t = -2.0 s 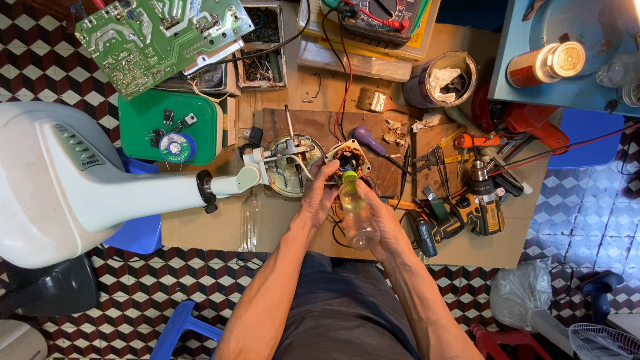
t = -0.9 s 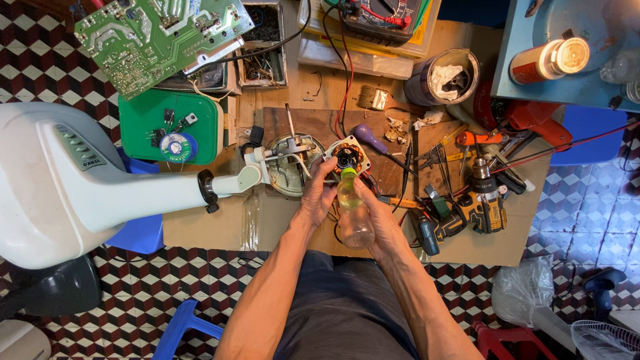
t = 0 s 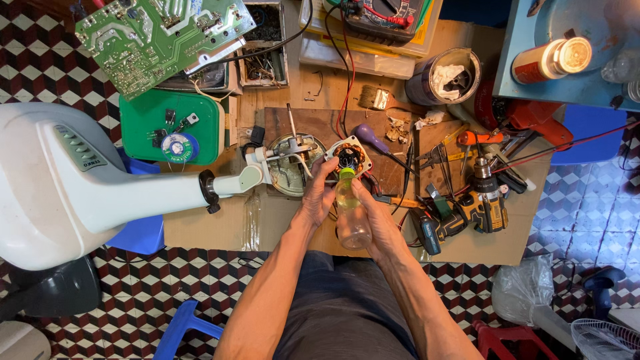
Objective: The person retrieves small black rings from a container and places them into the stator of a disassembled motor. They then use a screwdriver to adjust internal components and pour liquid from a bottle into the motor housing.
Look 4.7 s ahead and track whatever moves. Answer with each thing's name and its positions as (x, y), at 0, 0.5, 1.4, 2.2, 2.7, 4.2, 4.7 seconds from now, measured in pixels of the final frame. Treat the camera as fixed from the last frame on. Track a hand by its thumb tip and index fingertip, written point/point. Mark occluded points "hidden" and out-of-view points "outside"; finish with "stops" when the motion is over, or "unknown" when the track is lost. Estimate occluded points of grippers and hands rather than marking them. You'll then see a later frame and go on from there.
clear plastic oil bottle with green cap: (351, 208) (352, 209) (357, 212) (359, 213) (358, 213) (371, 224) (361, 195)
motor stator with copper windings: (348, 158) (349, 160) (349, 161) (350, 162) (350, 163) (349, 168) (306, 210)
left hand: (333, 161)/(336, 154) (333, 163)/(334, 154) (336, 164)/(335, 154) (336, 165)/(336, 155) (337, 166)/(337, 154) (335, 170)/(335, 157) (287, 203)/(298, 194)
right hand: (361, 185)/(343, 197) (360, 185)/(345, 194) (364, 185)/(348, 196) (365, 185)/(350, 193) (365, 185)/(350, 191) (379, 202)/(361, 213) (358, 213)/(364, 192)

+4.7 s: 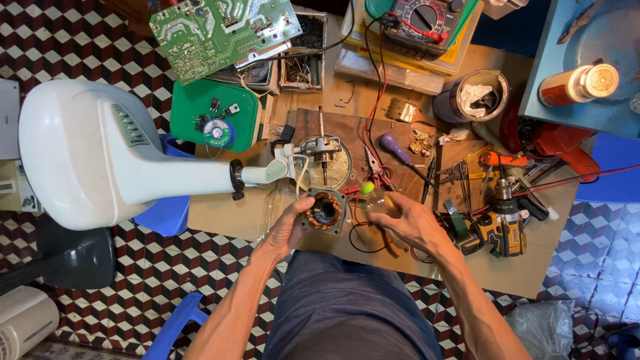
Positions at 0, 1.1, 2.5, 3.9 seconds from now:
clear plastic oil bottle with green cap: (378, 203) (356, 194) (417, 187) (414, 181)
motor stator with copper windings: (324, 210) (299, 203) (279, 185) (275, 172)
left hand: (308, 200)/(318, 195) (281, 198)/(294, 193) (266, 174)/(278, 172) (263, 158)/(275, 161)
right hand: (374, 218)/(381, 201) (347, 205)/(358, 190) (405, 194)/(434, 182) (343, 175)/(348, 174)

